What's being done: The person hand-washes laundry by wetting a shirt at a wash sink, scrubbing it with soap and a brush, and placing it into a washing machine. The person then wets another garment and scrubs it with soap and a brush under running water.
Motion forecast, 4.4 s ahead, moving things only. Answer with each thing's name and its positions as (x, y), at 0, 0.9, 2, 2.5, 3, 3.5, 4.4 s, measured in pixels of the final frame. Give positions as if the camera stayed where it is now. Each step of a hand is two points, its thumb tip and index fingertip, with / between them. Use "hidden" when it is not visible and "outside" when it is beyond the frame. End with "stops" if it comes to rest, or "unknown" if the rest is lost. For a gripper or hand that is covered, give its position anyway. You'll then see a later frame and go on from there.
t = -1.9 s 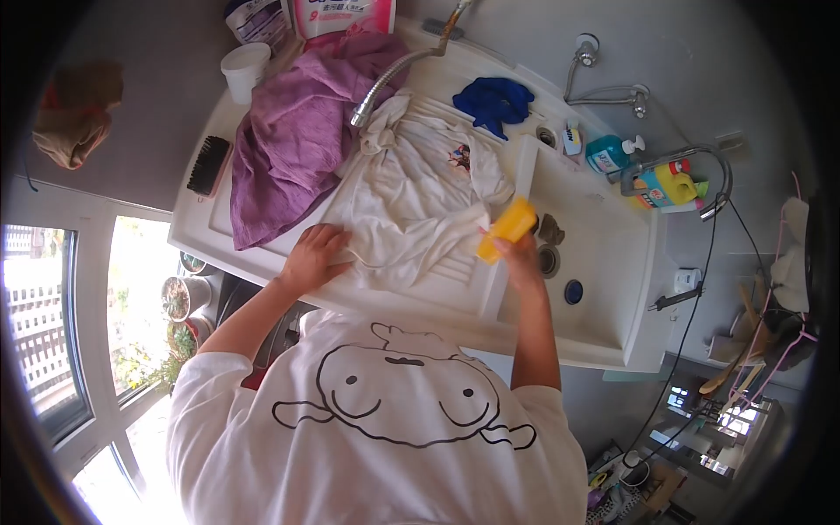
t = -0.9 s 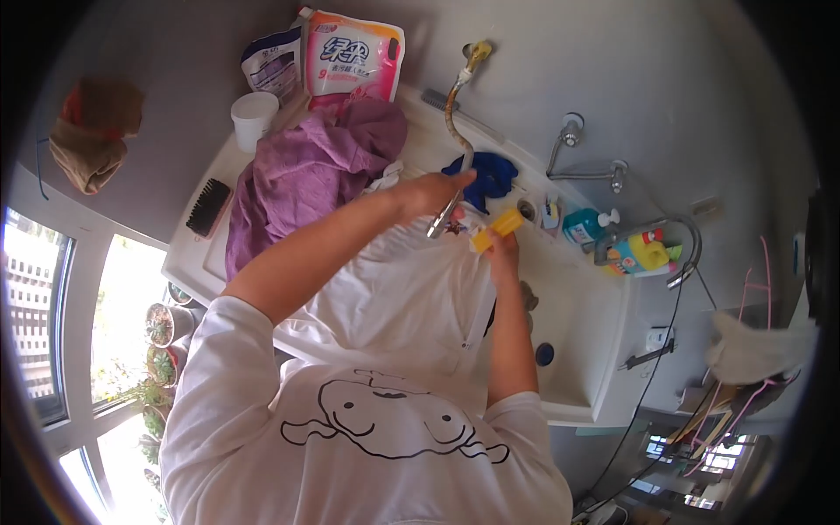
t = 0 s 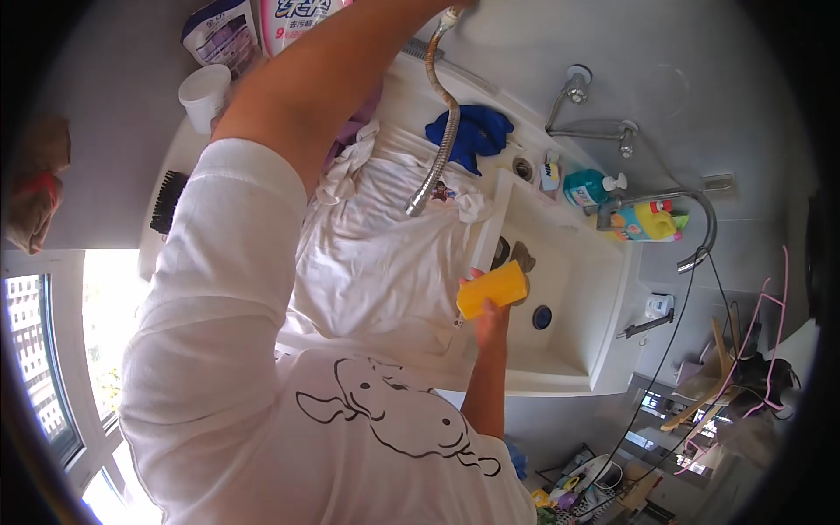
yellow soap bar: (492, 290) (484, 204) (481, 207) (482, 209) (482, 209) (482, 208) (475, 215)
brass tap handle: outside outside outside (481, 3) stops
left hand: (465, 1)/(460, 2) (407, 152)/(393, 145) (384, 140)/(381, 140) (511, 15)/(498, 8) (504, 14)/(485, 13) (459, 29)/(452, 8) (385, 186)/(394, 170)
right hand: (483, 294)/(489, 267) (478, 202)/(479, 194) (477, 207)/(479, 197) (479, 208)/(480, 197) (479, 208)/(481, 196) (478, 208)/(479, 198) (470, 215)/(470, 202)

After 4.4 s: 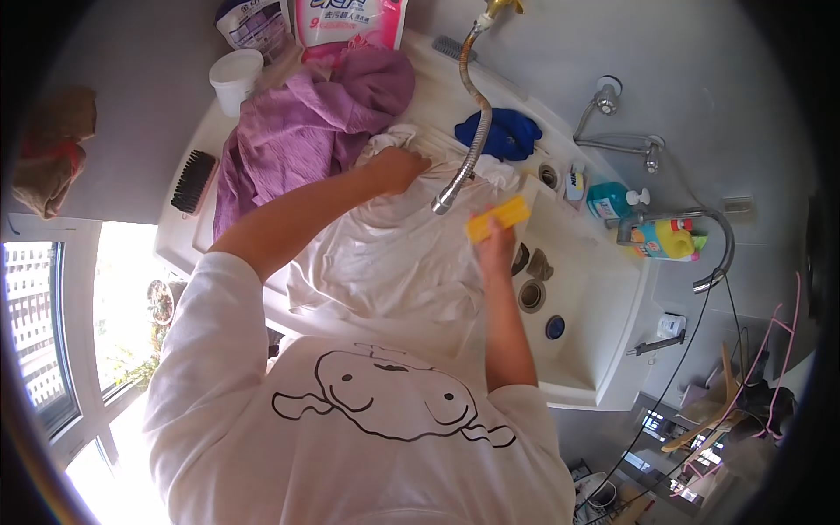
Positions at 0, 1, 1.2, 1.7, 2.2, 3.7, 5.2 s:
white T-shirt with small print: (394, 239) (389, 231) (381, 234) (399, 256) (420, 261) (454, 245) (475, 266)
yellow soap bar: (499, 218) (463, 200) (414, 253) (468, 267) (487, 265) (421, 231) (434, 230)
left hand: (411, 182)/(421, 167) (377, 278)/(360, 233) (371, 269)/(359, 232) (377, 292)/(381, 277) (384, 250)/(386, 244) (376, 244)/(368, 236) (365, 241)/(365, 230)
right hand: (494, 218)/(495, 205) (429, 212)/(441, 182) (402, 265)/(410, 235) (476, 255)/(484, 238) (494, 264)/(493, 247) (414, 244)/(415, 217) (405, 220)/(412, 210)

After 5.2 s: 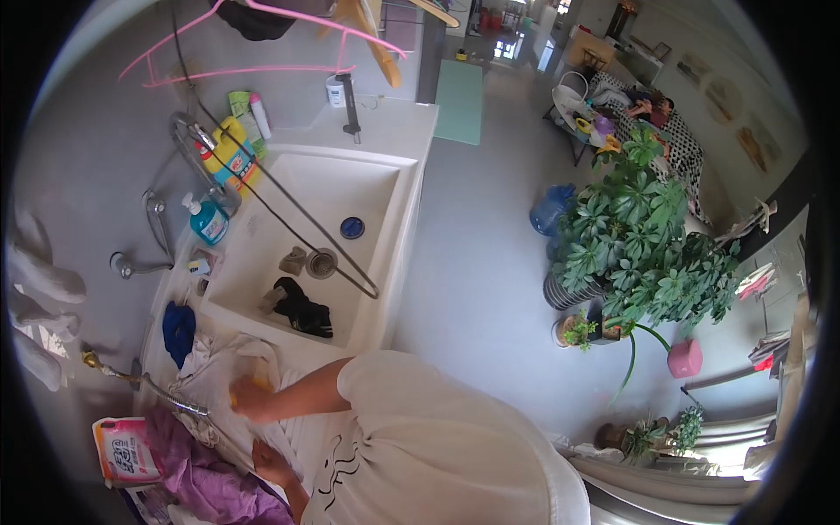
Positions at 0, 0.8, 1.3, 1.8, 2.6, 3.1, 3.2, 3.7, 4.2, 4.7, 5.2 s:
white T-shirt with small print: (226, 387) (228, 414) (232, 428) (229, 428) (226, 403) (238, 413) (236, 410) (234, 372) (225, 378) stops
yellow soap bar: (247, 391) (239, 376) (222, 387) (221, 380) (249, 426) (231, 383) (232, 386) (246, 385) stops
left hand: (260, 446)/(256, 444) (276, 461)/(271, 455) (282, 464)/(275, 460) (283, 465)/(276, 462) (283, 462)/(277, 462) (267, 448)/(256, 445) (249, 426)/(233, 422) (230, 391)/(218, 382) (241, 408)/(226, 398) (233, 404)/(226, 401) (233, 400)/(226, 399)
right hand: (241, 415)/(235, 410) (238, 389)/(232, 381) (236, 401)/(213, 392) (233, 397)/(213, 388) (265, 428)/(239, 428) (242, 396)/(224, 386) (248, 398)/(228, 389) (262, 401)/(241, 384) (261, 402)/(239, 371) stops

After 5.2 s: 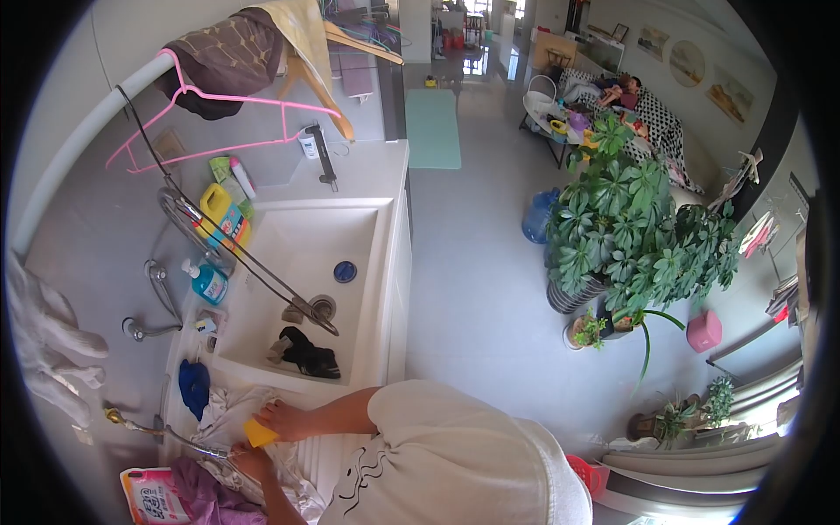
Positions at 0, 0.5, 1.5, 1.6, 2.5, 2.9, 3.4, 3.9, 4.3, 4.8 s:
white T-shirt with small print: (240, 423) (257, 452) hidden hidden (255, 455) (259, 460) (252, 460) (261, 457) stops
yellow soap bar: (260, 432) (259, 431) hidden hidden (260, 450) (250, 424) (261, 454) (244, 432) (244, 441) (254, 434)
left hand: (252, 445)/(245, 444) (307, 479)/(284, 473) unknown

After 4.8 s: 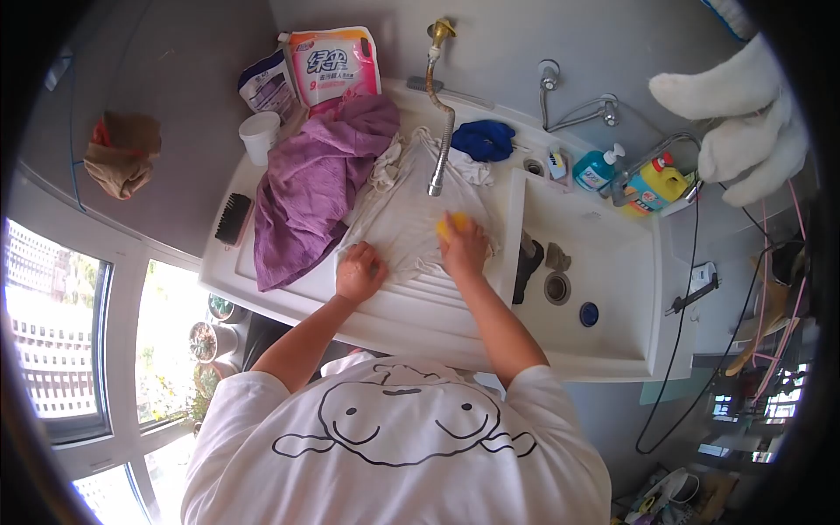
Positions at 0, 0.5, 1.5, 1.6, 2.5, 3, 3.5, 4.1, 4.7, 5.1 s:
white T-shirt with small print: (411, 217) (416, 219) (394, 247) (393, 241) (401, 242) (401, 242) (401, 242) (401, 242) (407, 237) (414, 233)
yellow soap bar: (451, 226) (458, 206) (398, 221) (418, 203) (364, 224) (241, 106) (268, 132) (262, 129) stops
scrub brush with black bristles: (232, 219) (232, 219) (232, 219) (232, 219) (232, 219) hidden hidden (238, 207) (237, 205) (394, 235)
left hand: (379, 264)/(374, 263) (401, 275)/(398, 264) (372, 317)/(370, 314) (366, 313)/(367, 309) (358, 236)/(371, 215) (255, 109)/(248, 99) (271, 123)/(261, 113) (242, 212)/(221, 196) (251, 223)/(232, 204) (393, 244)/(391, 227)
right hand: (436, 241)/(440, 216) (449, 215)/(458, 191) (390, 236)/(390, 209) (403, 218)/(406, 192) (396, 133)/(390, 145) (461, 41)/(463, 40) (439, 49)/(441, 49) (514, 108)/(511, 105) (470, 270)/(470, 257) (440, 258)/(445, 243)

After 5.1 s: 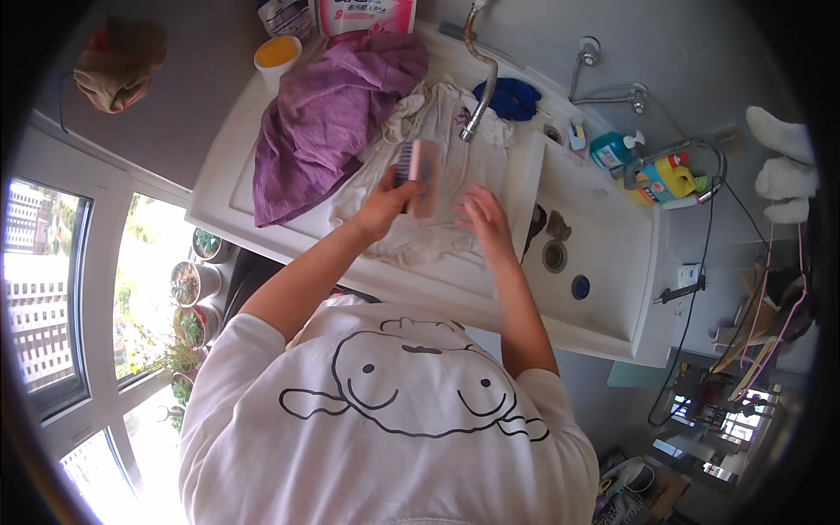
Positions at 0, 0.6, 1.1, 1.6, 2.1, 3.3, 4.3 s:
white T-shirt with small print: (440, 177) (428, 174) (414, 175) (420, 171) (417, 171) (429, 170) (446, 177)
scrub brush with black bristles: (416, 177) (407, 222) (471, 181) (456, 197) (449, 199) (443, 195) (510, 221)
left hand: (417, 186)/(413, 168) (391, 253)/(391, 240) (387, 249)/(388, 242) (387, 251)/(388, 246) (385, 251)/(387, 245) (380, 222)/(380, 218) (405, 190)/(403, 183)
right hand: (464, 207)/(469, 192) (415, 236)/(411, 201) (458, 196)/(466, 164) (459, 211)/(465, 176) (450, 220)/(445, 187) (438, 212)/(446, 176) (504, 213)/(523, 200)

